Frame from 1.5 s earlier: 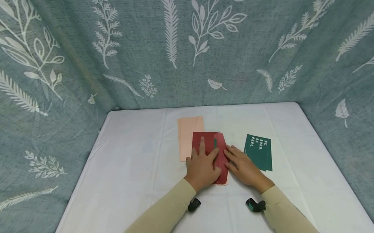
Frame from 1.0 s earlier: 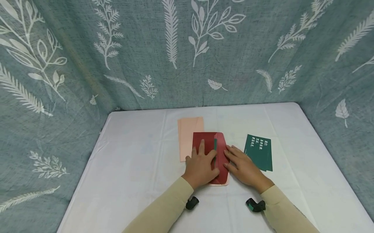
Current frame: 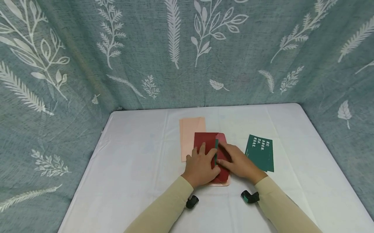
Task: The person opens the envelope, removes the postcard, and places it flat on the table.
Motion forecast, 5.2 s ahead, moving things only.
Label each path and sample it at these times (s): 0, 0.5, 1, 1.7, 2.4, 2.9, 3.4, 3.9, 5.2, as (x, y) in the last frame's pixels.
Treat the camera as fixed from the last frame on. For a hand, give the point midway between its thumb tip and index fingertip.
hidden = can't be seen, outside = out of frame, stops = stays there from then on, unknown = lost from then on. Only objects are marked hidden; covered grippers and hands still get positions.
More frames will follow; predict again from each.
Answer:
green postcard with four lines of white text: (216, 153) (216, 155) (216, 156) (216, 156) (217, 157) (218, 157) (219, 157) (221, 158) (223, 158)
right hand: (210, 150) (208, 150) (207, 152) (208, 152) (209, 154) (211, 154) (214, 155) (218, 156) (229, 145)

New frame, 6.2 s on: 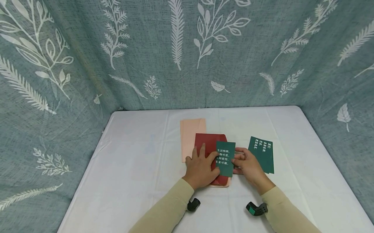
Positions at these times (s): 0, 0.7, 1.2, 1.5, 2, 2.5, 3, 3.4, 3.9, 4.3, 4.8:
green postcard with four lines of white text: (224, 159) (227, 157) (233, 154) (239, 153) (247, 152) (255, 152) (259, 154) stops
left hand: (209, 158) (209, 159) (209, 159) (208, 159) (209, 159) (209, 159) (209, 160) (209, 159) (209, 159) (207, 155) (194, 141)
right hand: (224, 153) (230, 152) (236, 149) (241, 148) (250, 147) (258, 148) (262, 150) (259, 146) (216, 158) stops

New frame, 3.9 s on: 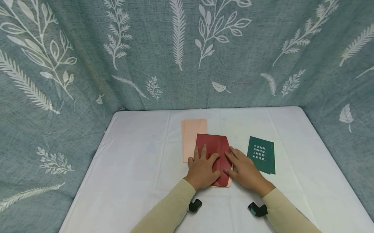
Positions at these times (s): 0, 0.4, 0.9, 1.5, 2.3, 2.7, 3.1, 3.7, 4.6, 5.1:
pink envelope: (195, 140) (195, 140) (195, 140) (195, 140) (196, 139) (197, 139) (197, 138) (197, 139) (183, 132) (175, 126)
left hand: (210, 160) (208, 155) (195, 141) (177, 134) (174, 134) (178, 137) (181, 139) (181, 139) (166, 135) (158, 131)

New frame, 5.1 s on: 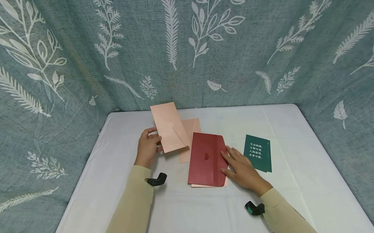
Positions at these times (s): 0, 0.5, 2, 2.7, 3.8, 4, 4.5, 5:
pink envelope: (170, 127) (178, 130) (202, 155) (203, 158) stops
left hand: (154, 132) (160, 134) (183, 154) (182, 154) (197, 163) unknown

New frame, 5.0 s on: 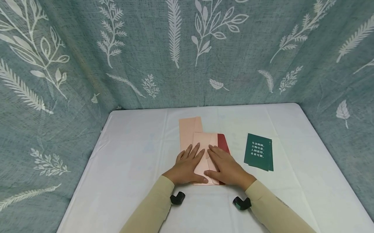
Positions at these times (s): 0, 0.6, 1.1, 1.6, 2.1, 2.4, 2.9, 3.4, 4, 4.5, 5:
right hand: (199, 159) (200, 159) (200, 157) (203, 157) (207, 156) (210, 155) (216, 154) (216, 156) unknown

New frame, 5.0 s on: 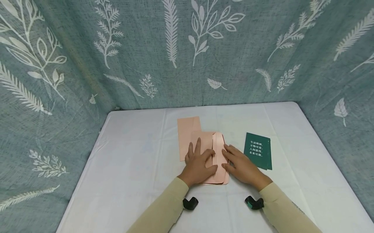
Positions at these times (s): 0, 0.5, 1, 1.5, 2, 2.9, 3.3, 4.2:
right hand: (214, 156) (210, 153) (204, 149) unknown

